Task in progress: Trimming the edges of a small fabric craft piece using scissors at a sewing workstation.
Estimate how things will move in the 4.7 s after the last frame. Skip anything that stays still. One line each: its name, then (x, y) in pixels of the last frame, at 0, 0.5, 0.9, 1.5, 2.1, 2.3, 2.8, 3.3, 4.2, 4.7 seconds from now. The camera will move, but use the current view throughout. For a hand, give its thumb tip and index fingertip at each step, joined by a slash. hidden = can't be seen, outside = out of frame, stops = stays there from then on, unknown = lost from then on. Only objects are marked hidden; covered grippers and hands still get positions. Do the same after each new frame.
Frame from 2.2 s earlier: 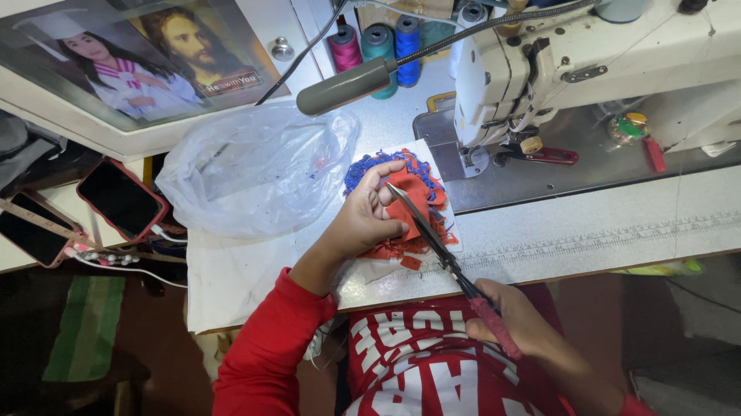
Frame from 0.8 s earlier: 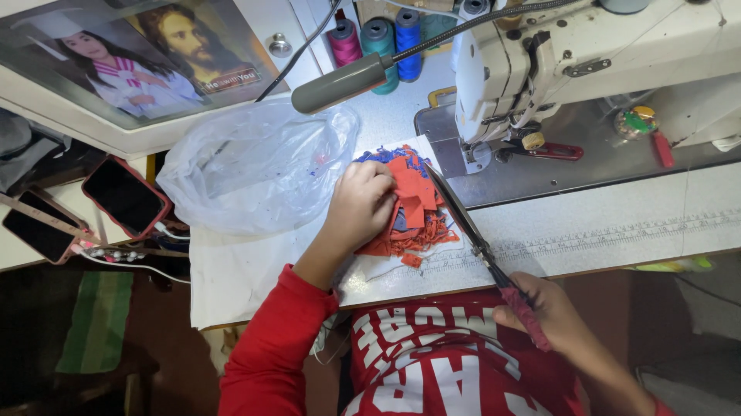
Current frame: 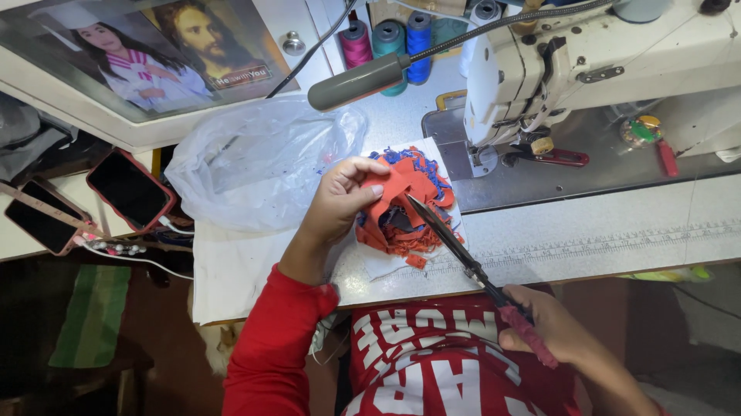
large scissors with pink-wrapped handle: (476, 273) (472, 269) (472, 270) (469, 270) (464, 270) (465, 269) (462, 268) (457, 269) (497, 271) (488, 283)
orange fabric piece: (391, 193) (400, 211) (403, 216) (404, 216) (402, 220) (403, 221) (404, 228) (402, 227) (395, 209) (399, 215)
left hand: (382, 189)/(384, 172) (389, 212)/(414, 186) (393, 221)/(418, 191) (390, 223)/(418, 193) (404, 226)/(415, 191) (402, 210)/(411, 192) (411, 232)/(417, 203) (398, 228)/(415, 197) (391, 196)/(391, 163) (397, 198)/(396, 168)
right hand: (494, 337)/(507, 321) (490, 333)/(512, 317) (486, 334)/(509, 318) (485, 331)/(510, 319) (475, 327)/(508, 322) (478, 329)/(508, 322) (477, 333)/(499, 316) (467, 328)/(497, 320) (516, 338)/(535, 325) (511, 351)/(525, 333)

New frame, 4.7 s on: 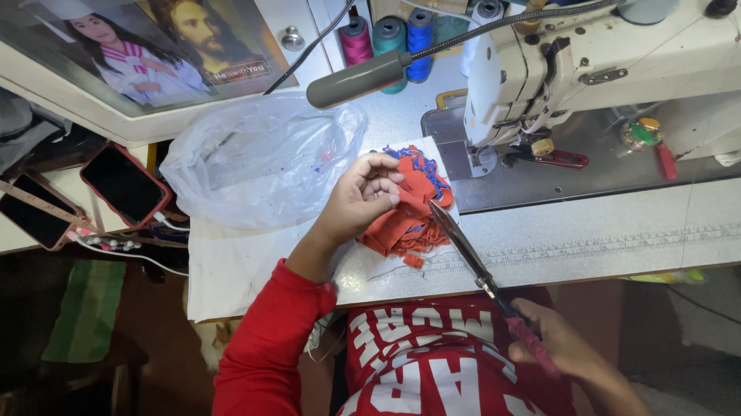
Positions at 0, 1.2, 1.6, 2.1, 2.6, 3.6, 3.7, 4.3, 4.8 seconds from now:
large scissors with pink-wrapped handle: (486, 283) (475, 285) (470, 284) (468, 283) (465, 283) (458, 274) (468, 269) (483, 283) (484, 285)
orange fabric piece: (398, 214) (409, 225) (407, 225) (402, 228) (400, 228) (398, 230) (394, 221) (392, 218) (388, 226)
left hand: (397, 196)/(396, 166) (391, 212)/(413, 192) (390, 210)/(413, 191) (402, 211)/(409, 181) (410, 222)/(415, 184) (406, 227)/(409, 160) (399, 211)/(392, 148) (385, 214)/(392, 174) (396, 213)/(395, 201)
right hand: (508, 351)/(522, 333) (492, 349)/(511, 331) (485, 345)/(507, 334) (477, 339)/(510, 336) (477, 342)/(505, 335) (466, 330)/(489, 326) (475, 329)/(494, 323) (499, 349)/(520, 333) (505, 347)/(528, 330)

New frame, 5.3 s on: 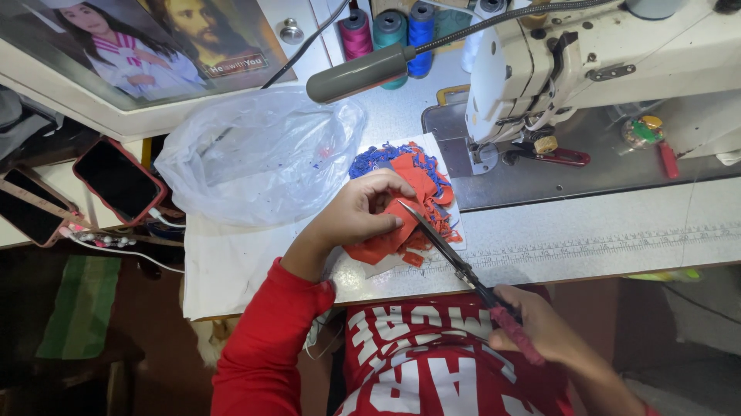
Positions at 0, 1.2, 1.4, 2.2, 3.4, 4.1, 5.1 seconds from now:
large scissors with pink-wrapped handle: (468, 276) (453, 274) (450, 271) (485, 290) (481, 292) (466, 278) (449, 275)
left hand: (397, 221)/(412, 199) (407, 242)/(423, 215) (405, 244)/(427, 216) (382, 222)/(386, 179) (378, 214)/(400, 209) (392, 233)/(408, 219) (394, 253)/(412, 227)
right hand: (484, 341)/(502, 321) (466, 339)/(475, 321) (465, 335)/(487, 322) (505, 350)/(528, 339) (503, 353)/(525, 336) (488, 339)/(503, 321) (467, 342)/(474, 322)

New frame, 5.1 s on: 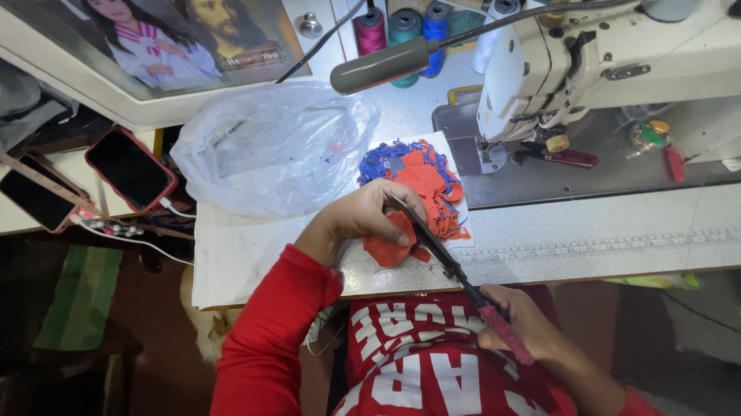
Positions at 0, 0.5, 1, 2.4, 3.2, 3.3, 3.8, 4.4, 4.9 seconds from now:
large scissors with pink-wrapped handle: (457, 273) (469, 269) (477, 285) (489, 273) (474, 271) (473, 272) (466, 274) (457, 272) (489, 291)
orange fabric piece: (390, 240) (375, 227) (376, 217) (392, 221) (397, 228) (397, 228) (401, 233) (392, 240) (391, 223)
left hand: (406, 249)/(424, 224) (384, 217)/(402, 171) (385, 194)/(387, 156) (407, 209)/(413, 189) (401, 218)/(423, 201) (401, 218)/(424, 201) (411, 237)/(427, 209) (398, 240)/(422, 214) (394, 200)/(408, 165)
right hand: (476, 339)/(481, 321) (478, 330)/(509, 322) (496, 348)/(519, 333) (508, 330)/(536, 321) (492, 332)/(516, 315) (491, 335)/(514, 319) (479, 333)/(508, 322) (466, 333)/(499, 320) (510, 354)/(537, 338)

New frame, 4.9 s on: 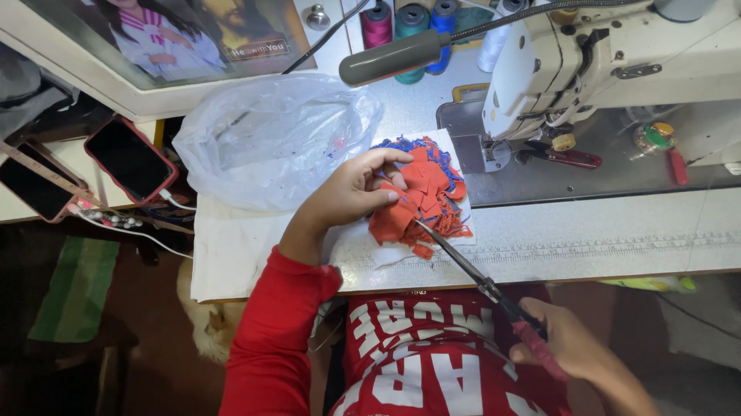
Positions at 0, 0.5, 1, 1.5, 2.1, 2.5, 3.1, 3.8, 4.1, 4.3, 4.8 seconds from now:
large scissors with pink-wrapped handle: (489, 289) (479, 278) (486, 273) (479, 272) (471, 266) (468, 268) (451, 261) (483, 286) (499, 283) (490, 282) (481, 272)
orange fabric piece: (394, 218) (393, 222) (402, 217) (406, 217) (405, 220) (409, 224) (407, 235) (397, 216) (403, 213) (402, 214) (407, 225)
left hand: (397, 195)/(411, 161) (403, 201)/(422, 167) (401, 209)/(401, 197) (400, 213)/(420, 198) (398, 214)/(420, 197) (407, 226)/(421, 202) (408, 234)/(421, 210) (399, 205)/(407, 165) (385, 195)/(403, 203) (403, 213)/(415, 199) (395, 222)/(421, 214)
right hand: (508, 352)/(535, 337) (501, 338)/(527, 324) (499, 329)/(527, 321) (497, 330)/(520, 317) (484, 323)/(512, 313) (480, 325)/(511, 318) (464, 316)/(489, 307) (499, 349)/(528, 335) (520, 347)/(541, 331) (511, 346)/(535, 327) (509, 338)/(526, 315)

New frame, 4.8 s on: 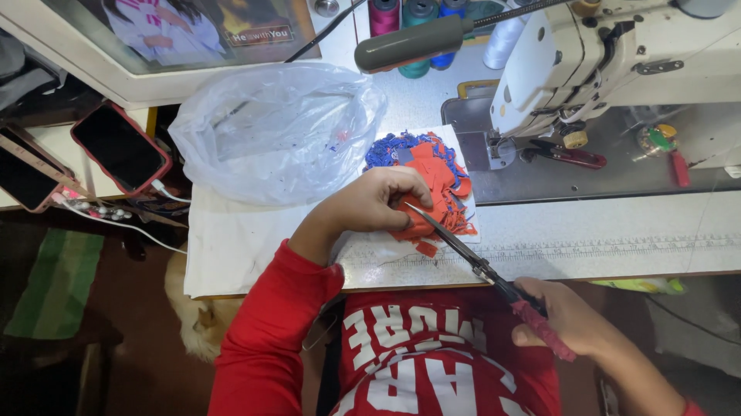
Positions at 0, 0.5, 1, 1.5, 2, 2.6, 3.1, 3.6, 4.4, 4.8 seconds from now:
large scissors with pink-wrapped handle: (484, 270) (480, 273) (485, 266) (469, 265) (488, 263) (494, 285) (488, 287) (483, 285) (481, 272) (480, 266)
orange fabric piece: (413, 221) (414, 222) (418, 216) (416, 231) (399, 209) (391, 224) (398, 212) (402, 168) (424, 164) (426, 162)
left hand: (401, 218)/(428, 210) (404, 221)/(432, 210) (418, 213)/(431, 192) (413, 232)/(435, 208) (410, 196)/(420, 160) (382, 213)/(377, 195) (396, 212)/(397, 203) (400, 155)/(385, 164) (424, 176)/(416, 135) (429, 177)/(422, 135)
right hand: (511, 338)/(529, 315) (498, 329)/(531, 319) (506, 325)/(527, 312) (493, 330)/(509, 312) (499, 328)/(524, 315) (511, 350)/(541, 334) (506, 353)/(526, 335) (506, 348)/(510, 330) (499, 334)/(502, 324) (488, 325)/(509, 319)

